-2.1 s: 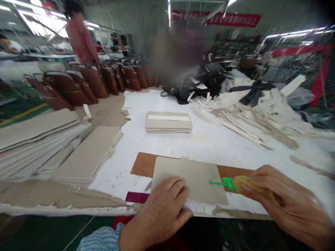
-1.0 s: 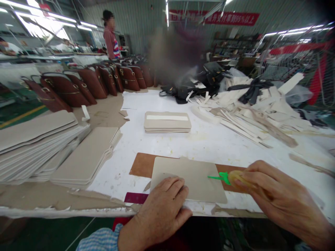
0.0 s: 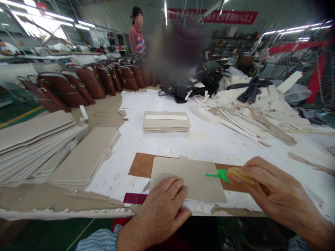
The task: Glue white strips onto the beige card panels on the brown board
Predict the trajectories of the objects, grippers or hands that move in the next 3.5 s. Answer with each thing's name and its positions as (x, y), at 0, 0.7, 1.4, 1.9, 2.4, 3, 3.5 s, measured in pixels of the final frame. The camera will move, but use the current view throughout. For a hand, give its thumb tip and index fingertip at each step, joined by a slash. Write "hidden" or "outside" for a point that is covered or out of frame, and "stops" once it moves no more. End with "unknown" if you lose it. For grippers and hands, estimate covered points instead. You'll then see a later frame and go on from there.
yellow glue bottle with green nozzle: (241, 178) (199, 176) (183, 171) (183, 175) (183, 171) (184, 172) (181, 171)
left hand: (190, 211)/(188, 191) (153, 187)/(157, 184) (155, 189)/(159, 182) stops
right hand: (239, 175)/(237, 180) (196, 173)/(194, 173) (180, 172)/(178, 172) (180, 174)/(177, 176) (178, 170)/(180, 173) (180, 172)/(185, 179) (176, 170)/(180, 175)

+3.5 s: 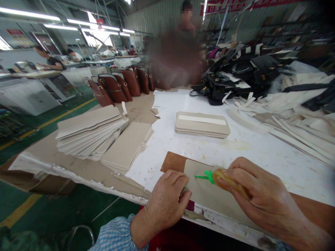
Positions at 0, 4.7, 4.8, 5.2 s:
yellow glue bottle with green nozzle: (226, 181) outside stops
white strip: hidden (265, 155) (257, 176) (235, 187)
right hand: (220, 179)/(224, 185) (261, 153)/(254, 161) (251, 179)/(239, 182) (292, 193)/(283, 198)

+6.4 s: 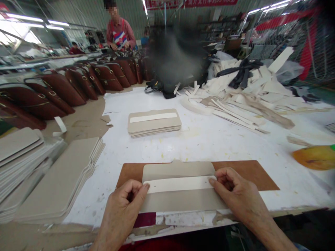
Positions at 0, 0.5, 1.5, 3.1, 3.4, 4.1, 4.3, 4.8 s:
left hand: (147, 184)/(139, 201) (147, 184)/(141, 199) (147, 194)/(147, 206) (147, 185)/(146, 195) (147, 185)/(145, 196) (151, 193)/(156, 189) (165, 203)/(162, 183) (175, 225)/(161, 185)

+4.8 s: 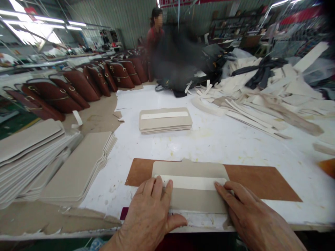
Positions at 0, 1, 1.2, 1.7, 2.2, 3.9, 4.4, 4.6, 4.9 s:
beige card panel: (191, 185) (190, 186) (192, 181) (167, 115) (165, 117) stops
white strip: (191, 183) (191, 188) (193, 183) (166, 114) (165, 116) stops
beige card panel: (81, 163) (81, 163) (81, 163) (81, 163) (81, 163) (83, 162) (64, 158) (64, 166) (171, 229)
left hand: (182, 223)/(169, 182) (144, 203)/(151, 175) (143, 202)/(146, 175) (134, 119)/(130, 114) (144, 121)/(141, 116) (99, 170)/(92, 164) (83, 168)/(79, 161) (58, 169)/(58, 166) (126, 205)/(121, 222)

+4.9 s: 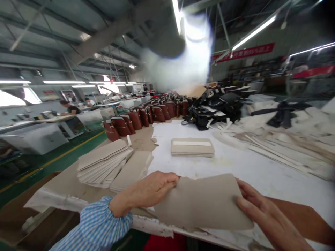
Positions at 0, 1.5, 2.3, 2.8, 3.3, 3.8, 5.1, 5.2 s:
yellow glue bottle with green nozzle: hidden outside outside outside (328, 210) (303, 211) (251, 193) (249, 192)
beige card panel: (202, 202) (214, 204) (214, 201) stops
left hand: (176, 184)/(172, 194) (179, 187)/(182, 174) unknown
right hand: (235, 198)/(227, 185) (250, 207)/(255, 213) outside outside (329, 227)/(334, 212) (331, 216)/(321, 212) (272, 212)/(267, 209) (271, 210)/(266, 208)

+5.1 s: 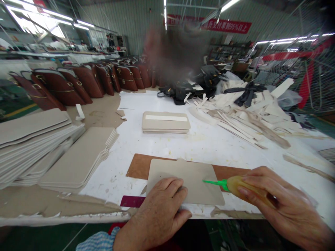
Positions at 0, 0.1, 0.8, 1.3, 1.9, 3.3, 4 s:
yellow glue bottle with green nozzle: (247, 189) (246, 188) (251, 187) (246, 183) (251, 187) (238, 183) (166, 182)
left hand: (189, 213)/(189, 194) (189, 213)/(188, 194) (188, 213)/(189, 195) (189, 214)/(188, 194) (189, 213)/(189, 194) (174, 198)/(177, 189) (151, 192)/(155, 184)
right hand: (240, 189)/(235, 186) (240, 188)/(235, 186) (241, 187)/(235, 185) (236, 184)/(230, 182) (241, 187)/(236, 188) (235, 176)/(233, 177) (179, 177)/(178, 178)

